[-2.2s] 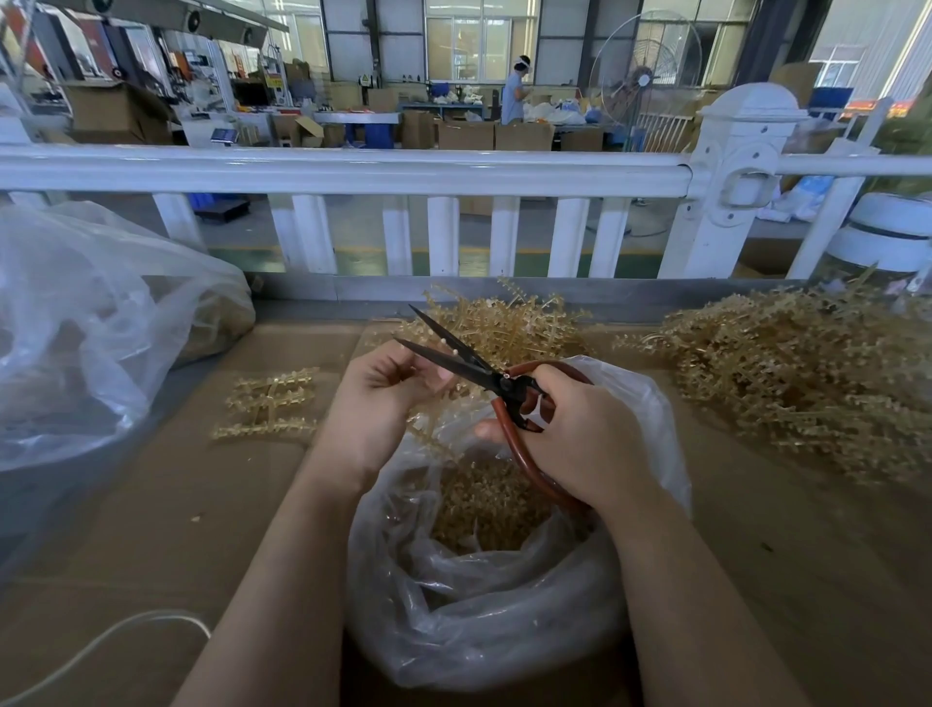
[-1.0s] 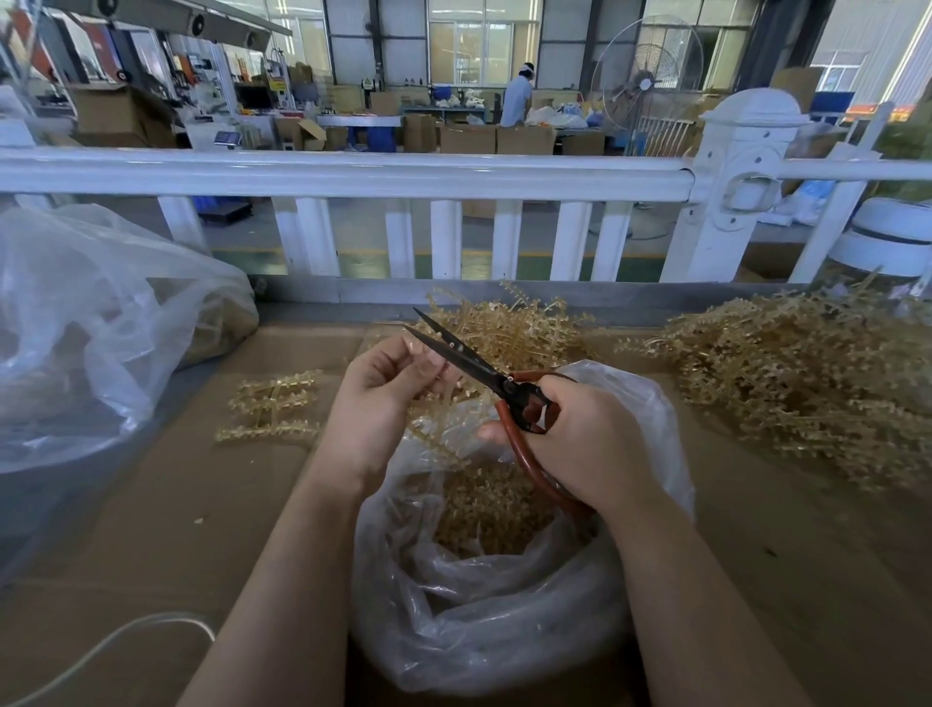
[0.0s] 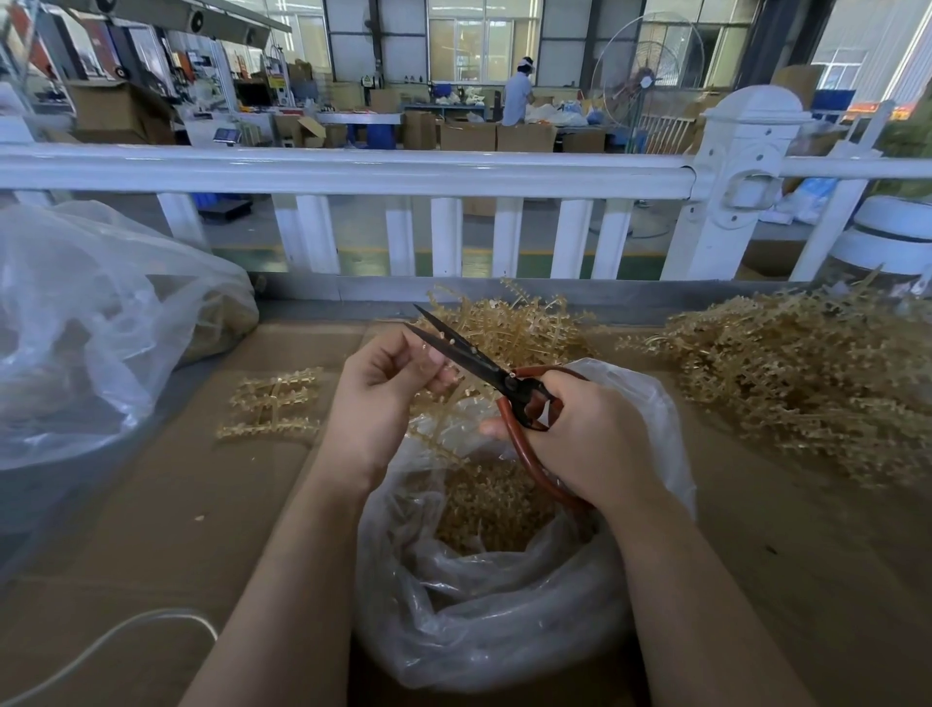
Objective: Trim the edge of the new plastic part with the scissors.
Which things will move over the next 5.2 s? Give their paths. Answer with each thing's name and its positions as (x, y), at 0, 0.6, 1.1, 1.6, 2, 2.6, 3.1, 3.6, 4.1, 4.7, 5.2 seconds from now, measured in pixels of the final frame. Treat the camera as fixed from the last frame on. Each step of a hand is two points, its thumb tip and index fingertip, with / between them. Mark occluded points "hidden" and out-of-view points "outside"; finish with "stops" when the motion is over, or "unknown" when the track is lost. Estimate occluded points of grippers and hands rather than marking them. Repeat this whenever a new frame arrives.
red-handled scissors: (513, 388) (514, 386) (511, 386) (514, 386) (521, 373) (589, 330) (577, 331) (558, 342) (518, 378) stops
gold plastic sprig: (443, 407) (445, 408) (446, 408) (448, 408) (460, 408) (481, 359) (473, 366) (449, 346) (410, 319) (403, 326) (402, 319)
left hand: (435, 356)/(441, 364) (446, 362)/(452, 372) (450, 371)/(458, 373) (453, 365)/(464, 373) (462, 364)/(470, 373) (455, 334)/(457, 349) (516, 402)/(520, 397) (472, 364)/(477, 371) (448, 346)/(451, 352) stops
right hand: (481, 418)/(511, 401) (482, 412)/(519, 407) (479, 417)/(507, 397) (478, 415)/(507, 399) (482, 405)/(507, 405) (539, 358)/(532, 369) (523, 360)/(528, 372) (509, 362)/(532, 381) (484, 408)/(505, 390) (478, 416)/(510, 400) (476, 418)/(510, 415)

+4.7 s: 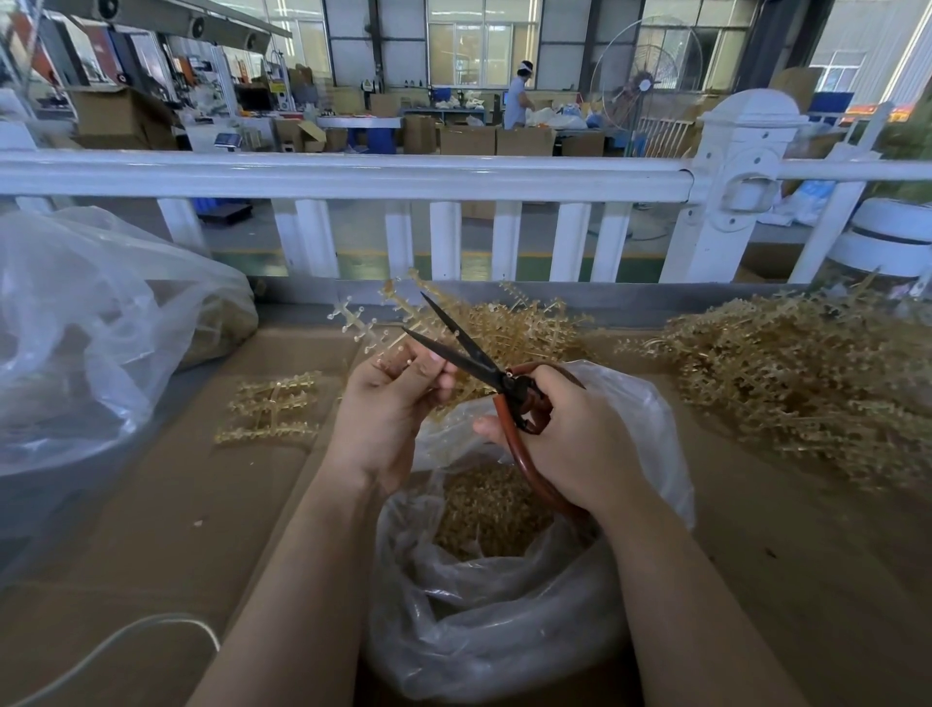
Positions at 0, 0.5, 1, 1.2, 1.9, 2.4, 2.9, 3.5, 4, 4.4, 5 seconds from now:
red-handled scissors: (510, 386) (508, 386) (511, 384) (521, 368) (529, 355) (506, 385) stops
gold plastic sprig: (399, 329) (398, 323) (401, 321) (416, 328) (466, 363) (426, 355) (421, 355) (414, 351) (419, 351) (423, 359) (429, 361)
left hand: (442, 357)/(449, 363) (440, 351)/(444, 362) (439, 351)/(440, 358) (451, 360)/(450, 364) (478, 374)/(475, 372) (440, 355)/(434, 358) (444, 358)/(433, 340) (439, 353)/(414, 340) (440, 352)/(425, 333) (434, 353)/(433, 351) (450, 368)/(446, 371)
right hand: (474, 420)/(507, 403) (472, 421)/(507, 418) (476, 415)/(514, 417) (481, 391)/(502, 403) (496, 383)/(504, 392) (468, 415)/(503, 393) (476, 421)/(514, 404) stops

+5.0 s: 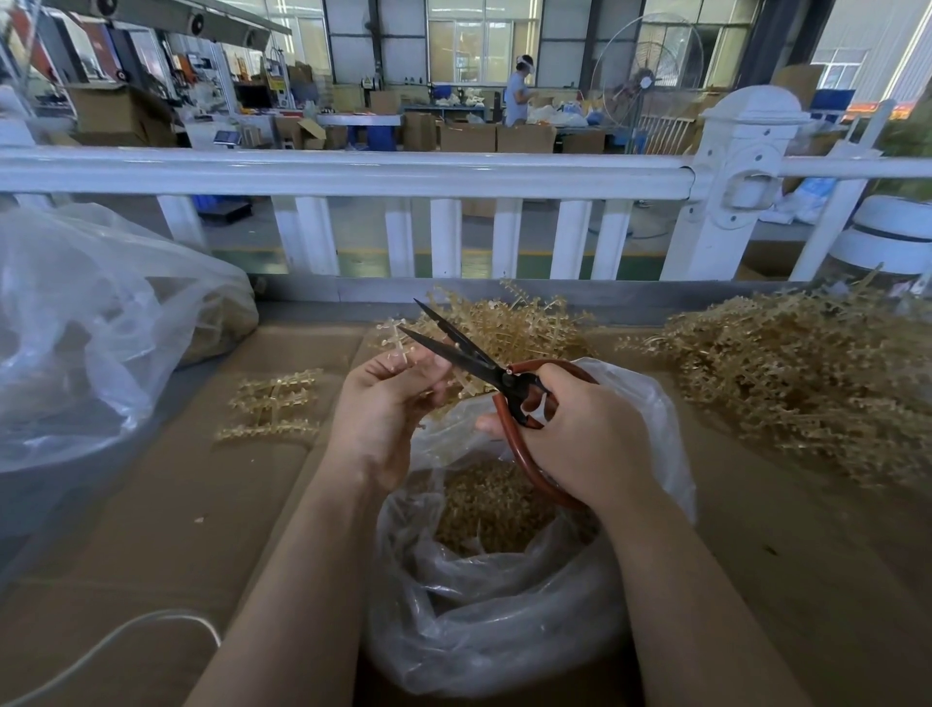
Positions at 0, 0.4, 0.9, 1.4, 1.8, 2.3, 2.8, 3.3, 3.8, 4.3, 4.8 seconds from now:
red-handled scissors: (510, 383) (509, 382) (508, 382) (505, 393) (521, 371) (535, 351) (534, 355) (526, 358) (507, 383) stops
gold plastic sprig: (431, 359) (433, 356) (433, 356) (418, 349) (462, 359) (484, 386) (484, 385) (468, 389) (449, 389) stops
left hand: (452, 365)/(447, 368) (451, 365)/(452, 364) (451, 362)/(451, 362) (438, 361)/(437, 352) (462, 367)/(464, 362) (465, 357)/(461, 352) (462, 352)/(455, 346) (447, 348)/(465, 356) (434, 347)/(452, 348) stops
right hand: (479, 413)/(512, 398) (474, 410)/(515, 395) (475, 410)/(510, 398) (477, 411)/(504, 412) (491, 390)/(509, 412) (509, 374)/(513, 393) (505, 375)/(515, 398) (500, 378)/(513, 397) (473, 410)/(513, 397) stops

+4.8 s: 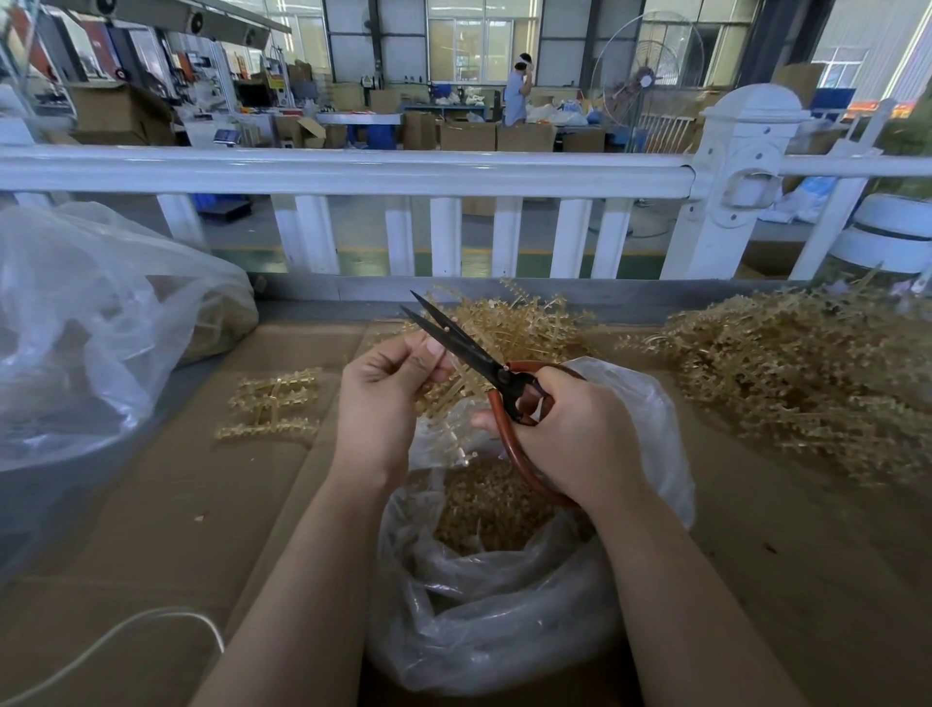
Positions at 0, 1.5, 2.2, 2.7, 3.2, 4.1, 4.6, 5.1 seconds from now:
red-handled scissors: (507, 382) (578, 331) (546, 341) (509, 375) stops
gold plastic sprig: (447, 388) (502, 357) (455, 333) (422, 313) (409, 323) stops
left hand: (435, 344)/(451, 348) (474, 359)/(492, 381) (452, 351)/(458, 349) (437, 344)/(433, 316) (439, 348)/(436, 324) (441, 351)/(438, 327) (448, 355)/(446, 335) (447, 355)/(446, 337)
right hand: (469, 410)/(508, 400) (537, 354)/(546, 385) (503, 362)/(524, 393) (470, 399)/(499, 394) (468, 408)/(499, 392) (473, 407)/(513, 406) (474, 402)/(513, 397) (470, 407)/(501, 393)

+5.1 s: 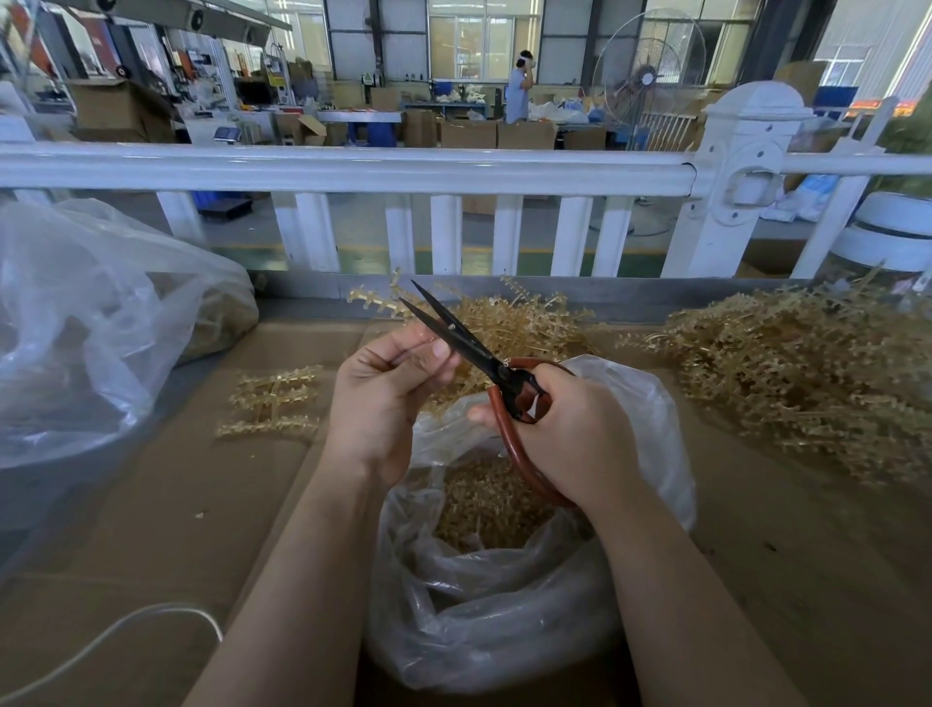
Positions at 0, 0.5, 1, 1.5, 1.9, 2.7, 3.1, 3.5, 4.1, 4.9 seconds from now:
red-handled scissors: (507, 378) (505, 379) (503, 380) (522, 353) (519, 355) (507, 379) (508, 379) (509, 380) (508, 382) (502, 384)
gold plastic sprig: (408, 316) (404, 315) (406, 320) (469, 358) (467, 354) (426, 332) stops
left hand: (446, 353)/(446, 335) (444, 355)/(444, 336) (446, 355)/(444, 335) (496, 398)/(489, 384) (487, 374)/(479, 383) (444, 350)/(455, 353) (446, 348)/(452, 354) (443, 359)/(452, 361) (441, 358)/(444, 368) (437, 352)/(447, 358)
right hand: (469, 405)/(501, 391) (469, 408)/(502, 397) (469, 408)/(504, 405) (493, 382)/(506, 393) (490, 379)/(506, 390) (473, 405)/(518, 393) (472, 406)/(516, 404) (473, 406)/(517, 396) (475, 409)/(515, 404) (468, 412)/(496, 399)

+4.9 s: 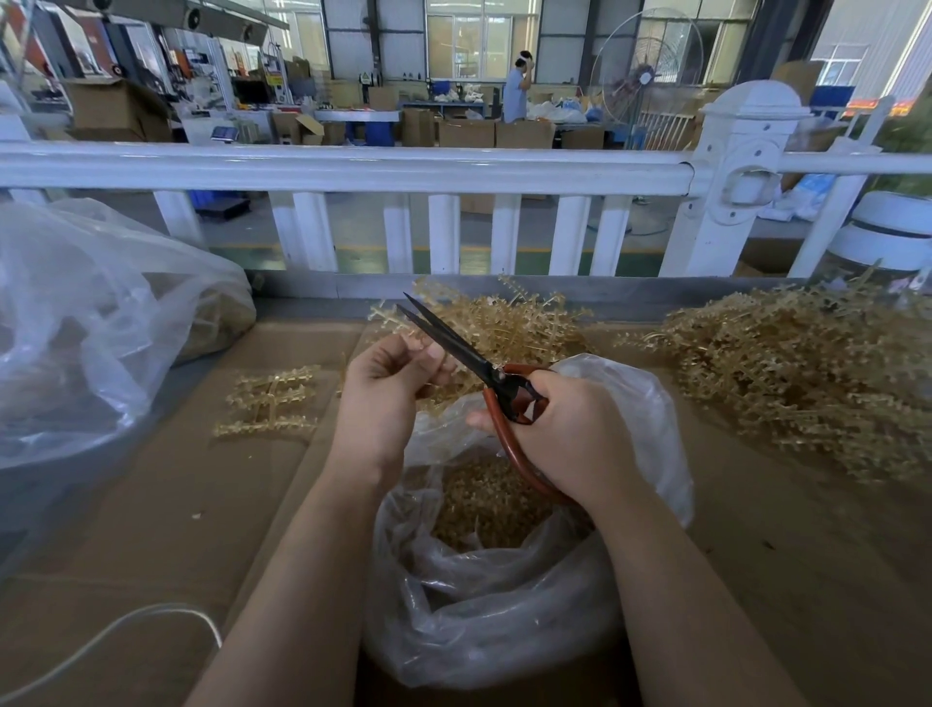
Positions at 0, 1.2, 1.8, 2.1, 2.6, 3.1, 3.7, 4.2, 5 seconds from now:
red-handled scissors: (501, 383) (519, 357) (509, 372) stops
gold plastic sprig: (421, 332) (464, 361) (448, 358) (442, 365) (448, 368) (449, 370) (449, 370) (440, 365) (457, 382)
left hand: (436, 351)/(446, 357) (467, 364)/(462, 366) (442, 345)/(452, 349) (440, 351)/(452, 353) (449, 349)/(456, 358) (441, 349)/(446, 348) (447, 352)/(452, 347) (421, 345)/(443, 341) (446, 353)/(456, 366)
right hand: (467, 412)/(495, 398) (496, 380)/(506, 392) (472, 399)/(512, 388) (471, 405)/(513, 392) (476, 404)/(516, 399) (475, 404)/(516, 398) (474, 407)/(515, 402) (475, 412)/(508, 390) (476, 405)/(515, 407)

